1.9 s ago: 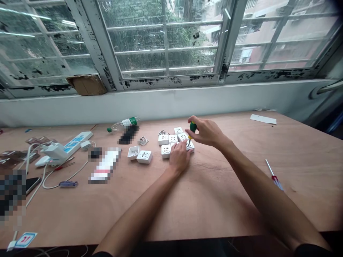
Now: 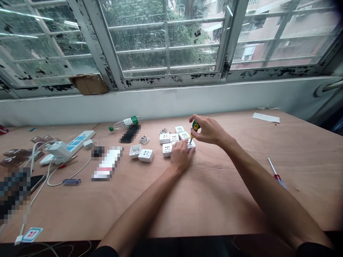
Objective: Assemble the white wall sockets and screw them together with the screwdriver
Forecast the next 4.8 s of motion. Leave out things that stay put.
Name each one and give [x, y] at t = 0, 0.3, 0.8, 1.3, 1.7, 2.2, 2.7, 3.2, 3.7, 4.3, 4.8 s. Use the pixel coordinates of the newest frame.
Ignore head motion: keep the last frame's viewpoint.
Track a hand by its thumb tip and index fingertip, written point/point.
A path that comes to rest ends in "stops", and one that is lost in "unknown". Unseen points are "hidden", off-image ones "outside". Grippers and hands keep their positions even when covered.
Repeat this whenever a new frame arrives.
green and yellow screwdriver: [194, 130] [195, 130] [194, 130] [195, 131] [194, 130] [193, 130] [199, 123] [196, 146] hidden hidden [188, 147]
left hand: [194, 148]/[190, 140] [193, 148]/[190, 140] [193, 148]/[190, 140] [193, 148]/[189, 139] [193, 148]/[189, 138] [192, 148]/[189, 137] [191, 148]/[188, 139] [182, 143]/[178, 138] [175, 142]/[173, 139] [165, 138]/[169, 138] [164, 143]/[166, 137]
right hand: [192, 130]/[190, 124] [192, 130]/[190, 124] [192, 130]/[190, 124] [192, 129]/[191, 124] [191, 129]/[190, 124] [191, 130]/[190, 125] [198, 122]/[201, 119] [199, 144]/[199, 143] [180, 145]/[180, 140] [175, 155]/[173, 143] [170, 155]/[166, 147]

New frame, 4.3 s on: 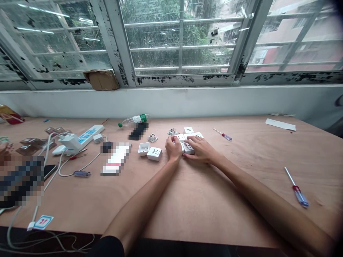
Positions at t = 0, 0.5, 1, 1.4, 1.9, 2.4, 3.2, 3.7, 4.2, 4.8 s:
white wall socket: [154, 153] [154, 153] [152, 150] [162, 148] [175, 146] [176, 146] [174, 146] [175, 146] [174, 148] [175, 156]
white wall socket: [197, 145] [200, 145] [200, 145] [200, 146] [203, 145] [206, 146] stops
white wall socket: [188, 147] hidden hidden hidden hidden hidden [196, 145] stops
clump of metal screws: [173, 131] [173, 131] [173, 131] [173, 131] [173, 131] [173, 131] [173, 131] [171, 133] [168, 140] [170, 145]
left hand: [174, 137]/[177, 138] [174, 142]/[176, 137] [165, 145]/[168, 141] [170, 138]/[173, 137] [170, 141]/[175, 137] [171, 142]/[172, 138] [168, 136]/[169, 135] [172, 136]/[168, 128] [165, 142]/[165, 132] [165, 146]/[169, 137]
right hand: [184, 155]/[182, 143] [178, 154]/[174, 146] [176, 155]/[175, 143] [175, 155]/[173, 142] [177, 153]/[176, 144] [180, 151]/[178, 143] [177, 151]/[173, 147] [178, 151]/[174, 149] [175, 154]/[173, 150] [176, 163]/[174, 151]

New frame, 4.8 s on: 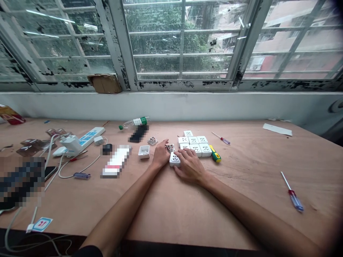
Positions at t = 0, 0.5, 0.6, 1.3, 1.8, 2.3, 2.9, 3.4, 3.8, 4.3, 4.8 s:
white wall socket: [175, 158] [175, 161] [175, 162] [177, 158] [178, 154] [173, 148] [173, 147] [174, 146] [174, 146] [174, 147] [177, 151]
left hand: [165, 149]/[169, 140] [166, 151]/[169, 146] [166, 151]/[169, 147] [173, 162]/[176, 149] [175, 163]/[176, 148] [172, 154]/[171, 145] [172, 152]/[173, 144] [172, 149]/[173, 142] [172, 151]/[174, 143] [173, 149]/[173, 143] [176, 157]/[177, 148]
right hand: [176, 166]/[173, 154] [177, 170]/[173, 158] [177, 171]/[173, 158] [179, 166]/[175, 155] [181, 163]/[177, 153] [183, 158]/[181, 159] [186, 159]/[185, 156] [184, 159]/[182, 155] stops

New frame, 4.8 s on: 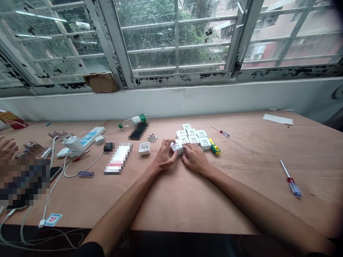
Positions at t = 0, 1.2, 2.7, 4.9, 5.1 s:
left hand: [175, 153]/[177, 144] [179, 154]/[177, 144] [170, 157]/[171, 157] [175, 132]/[179, 134] [176, 137]/[181, 135]
right hand: [184, 154]/[182, 149] [183, 155]/[182, 147] [184, 153]/[184, 155] stops

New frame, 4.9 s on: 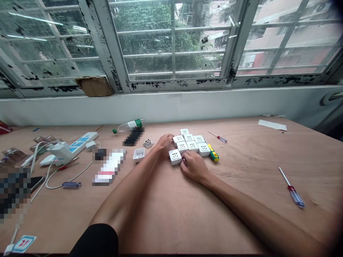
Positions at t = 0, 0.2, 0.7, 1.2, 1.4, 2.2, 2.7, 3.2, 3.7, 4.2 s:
white wall socket: [175, 156] [175, 156] [175, 156] [175, 156] [175, 156] [185, 156] stops
left hand: [172, 138]/[176, 139] [173, 142]/[178, 141] [175, 137]/[175, 137] [169, 137]/[170, 138] [172, 143]/[173, 145] [182, 153]/[181, 151] [182, 154]/[183, 152] [182, 154]/[184, 152] stops
right hand: [184, 161]/[183, 162] [184, 161]/[183, 162] [184, 161]/[182, 161] [183, 159]/[182, 159] [181, 163]/[177, 159] [186, 161]/[187, 160] [187, 158]/[188, 155] stops

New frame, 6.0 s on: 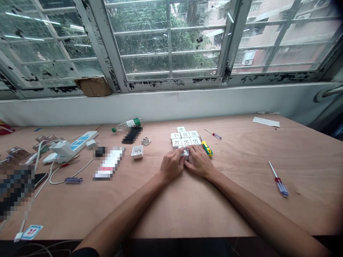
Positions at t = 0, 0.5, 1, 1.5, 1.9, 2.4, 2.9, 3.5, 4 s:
green and yellow screwdriver: [206, 148] [206, 148] [206, 148] [206, 148] [206, 148] [204, 144] [203, 142] [200, 152] [200, 155]
right hand: [185, 158]/[185, 150] [191, 160]/[185, 148] [195, 155]/[189, 146] [196, 154]/[192, 147] [197, 154]/[192, 148] [200, 153]/[195, 145] [201, 153]/[196, 144] [197, 155]/[193, 153] [206, 155]/[194, 152]

